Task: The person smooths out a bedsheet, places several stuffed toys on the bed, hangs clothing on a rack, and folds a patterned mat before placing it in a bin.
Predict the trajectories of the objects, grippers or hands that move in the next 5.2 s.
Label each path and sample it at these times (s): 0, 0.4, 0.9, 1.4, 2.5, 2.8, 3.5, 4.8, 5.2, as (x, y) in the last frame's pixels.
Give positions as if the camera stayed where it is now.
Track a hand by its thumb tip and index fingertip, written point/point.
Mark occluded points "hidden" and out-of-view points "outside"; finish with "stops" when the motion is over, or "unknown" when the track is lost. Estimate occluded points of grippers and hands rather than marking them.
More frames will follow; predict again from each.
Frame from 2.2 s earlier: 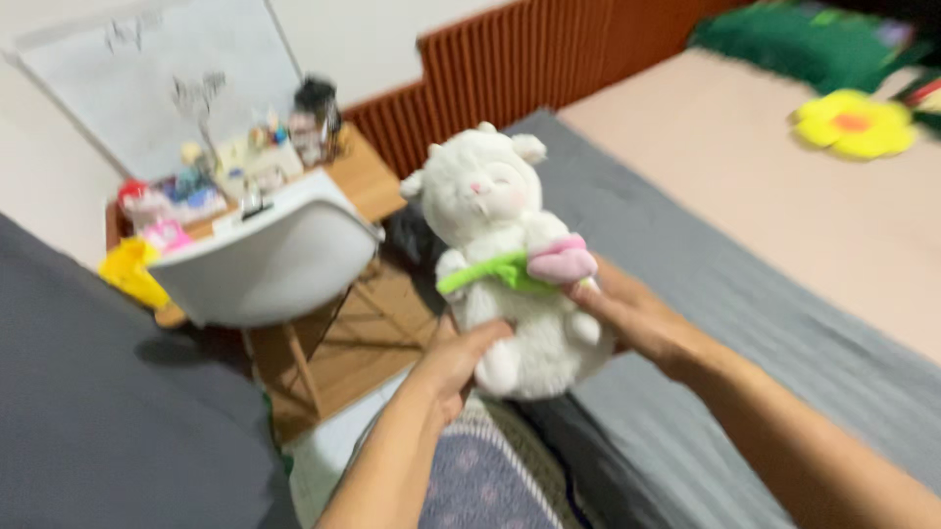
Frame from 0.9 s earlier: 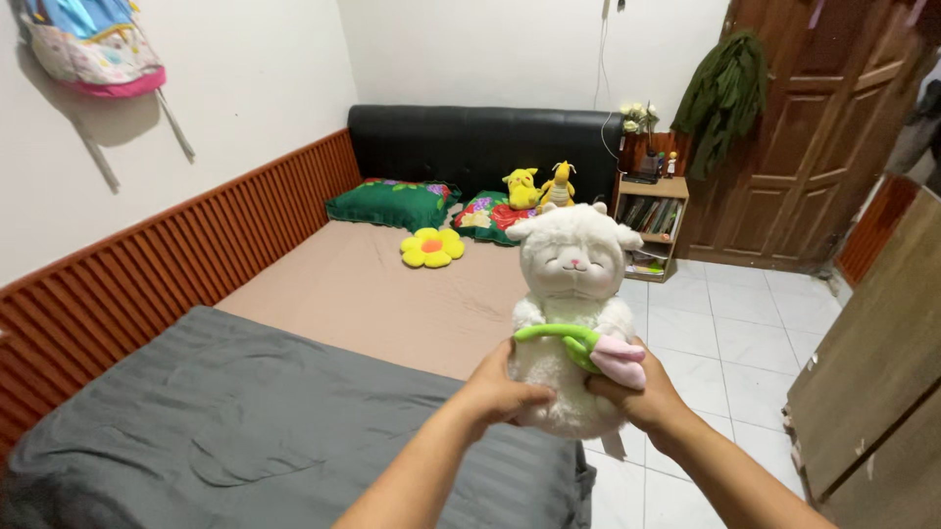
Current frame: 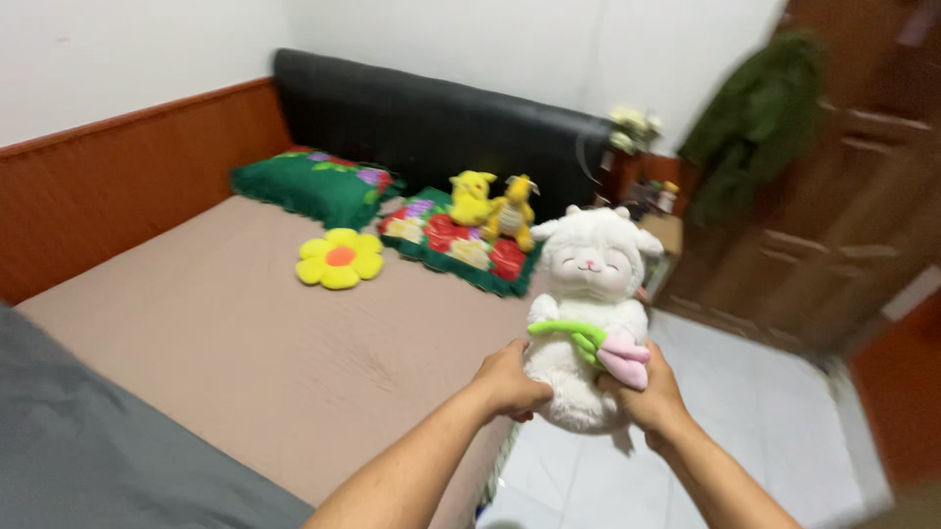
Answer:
white lamb plush with tulip: (588, 319) (506, 235) (469, 229) (432, 251) stops
left hand: (548, 392)/(529, 346) (470, 275)/(457, 268) (449, 254)/(436, 247) (430, 249)/(416, 247) (422, 243)/(401, 242) (431, 302)/(402, 306) unknown
right hand: (598, 387)/(615, 349) (506, 275)/(511, 256) (463, 255)/(466, 248) (432, 263)/(436, 259) (449, 220)/(440, 219) (461, 222)/(450, 214) outside unknown

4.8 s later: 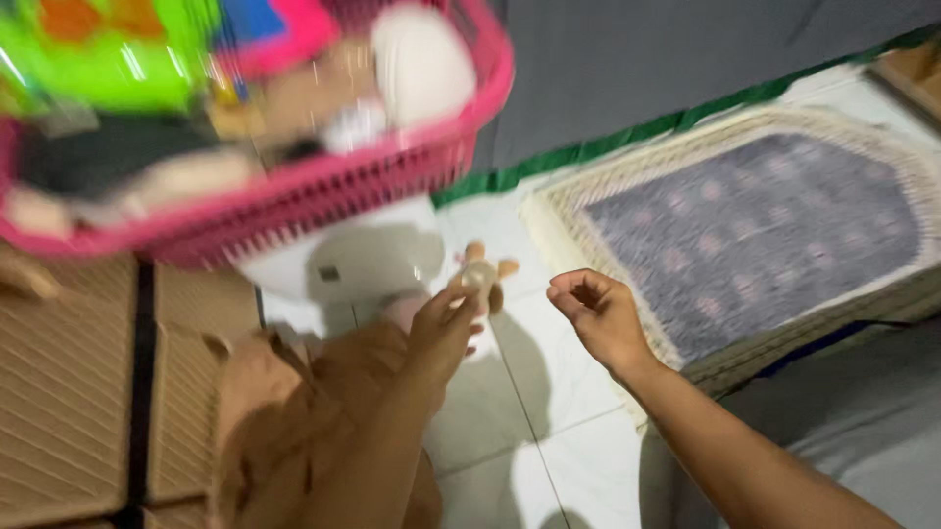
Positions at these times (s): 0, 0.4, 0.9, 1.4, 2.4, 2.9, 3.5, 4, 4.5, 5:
brown and cream animal plush: (482, 276) (482, 276) (509, 263) outside hidden hidden hidden hidden hidden hidden
pink Jigglypuff plush: (407, 310) (407, 310) (460, 258) (933, 249) hidden hidden hidden hidden hidden hidden
left hand: (474, 298)/(482, 296) (464, 296)/(458, 279) (466, 276)/(459, 248) (831, 290)/(811, 175) unknown
right hand: (555, 286)/(553, 286) (477, 285)/(470, 268) (526, 259)/(521, 236) outside unknown

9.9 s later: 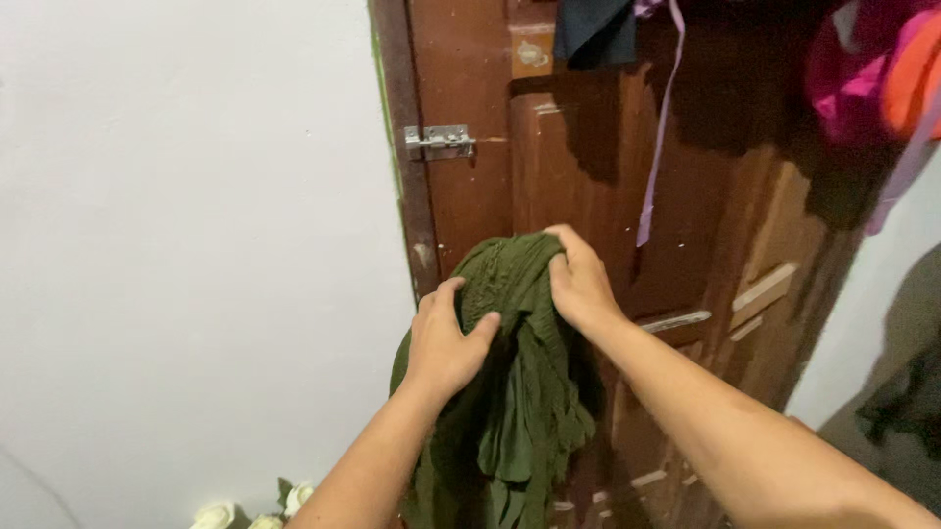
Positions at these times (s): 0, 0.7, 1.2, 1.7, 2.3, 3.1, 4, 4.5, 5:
olive crinkled fringed scarf: (507, 353) (714, 327) outside (883, 324) outside hidden outside outside outside
left hand: (490, 316)/(458, 279) (724, 204)/(761, 149) (711, 125)/(716, 124) (846, 149)/(881, 134) (878, 88)/(835, 61) outside outside unknown
right hand: (559, 254)/(541, 237) (757, 249)/(758, 156) outside outside outside unknown

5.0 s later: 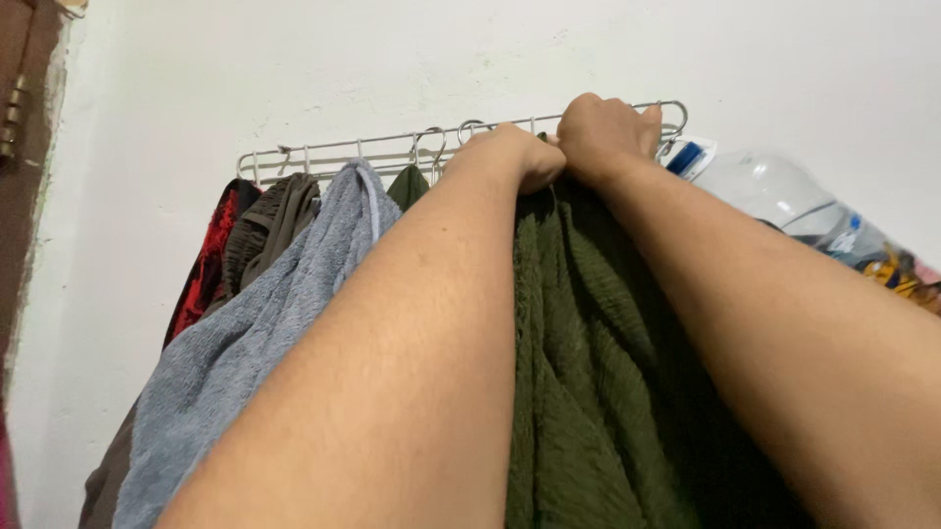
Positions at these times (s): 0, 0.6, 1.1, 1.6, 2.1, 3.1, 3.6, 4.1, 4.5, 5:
olive crinkled fringed scarf: (610, 360) (621, 339) hidden hidden hidden hidden hidden hidden hidden hidden
left hand: (540, 179)/(526, 181) (553, 238)/(509, 159) (473, 434)/(378, 319) unknown
right hand: (558, 140)/(572, 159) (575, 169)/(578, 156) (526, 282)/(555, 192) unknown

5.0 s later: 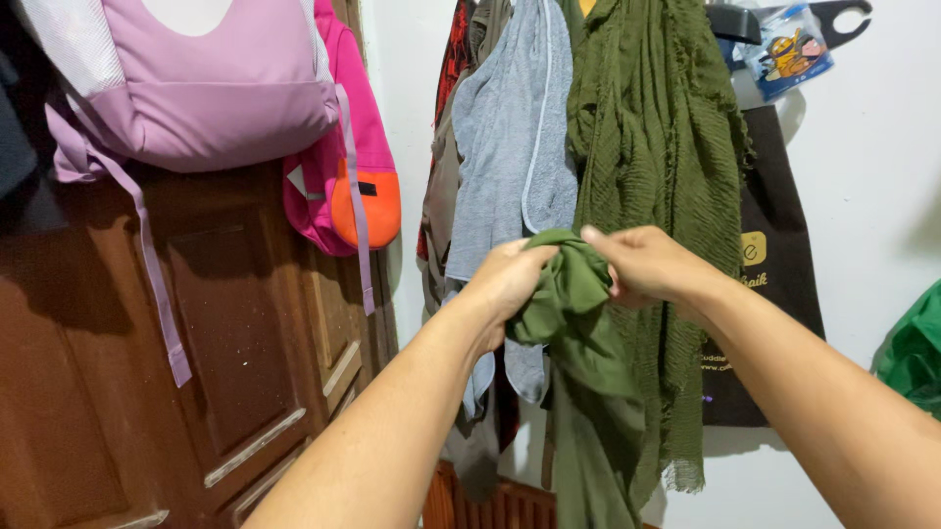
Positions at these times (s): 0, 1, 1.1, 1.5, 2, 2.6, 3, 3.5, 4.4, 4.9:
olive smooth chiffon hijab: (588, 367) (648, 308) (667, 301) (719, 235) (789, 169) (759, 122) (784, 126) (725, 171) (725, 171) hidden
left hand: (556, 251)/(573, 255) (648, 204)/(644, 207) (653, 184)/(667, 175) (682, 139)/(712, 101) (748, 47)/outside outside (730, 29)/(729, 8) (709, 75)/(687, 21) (710, 327)/(730, 261) unknown
right hand: (583, 234)/(582, 272) (671, 177)/(658, 174) (687, 163)/(674, 161) (771, 86)/(771, 79) outside outside outside (718, 23)/outside (926, 438)/outside unknown

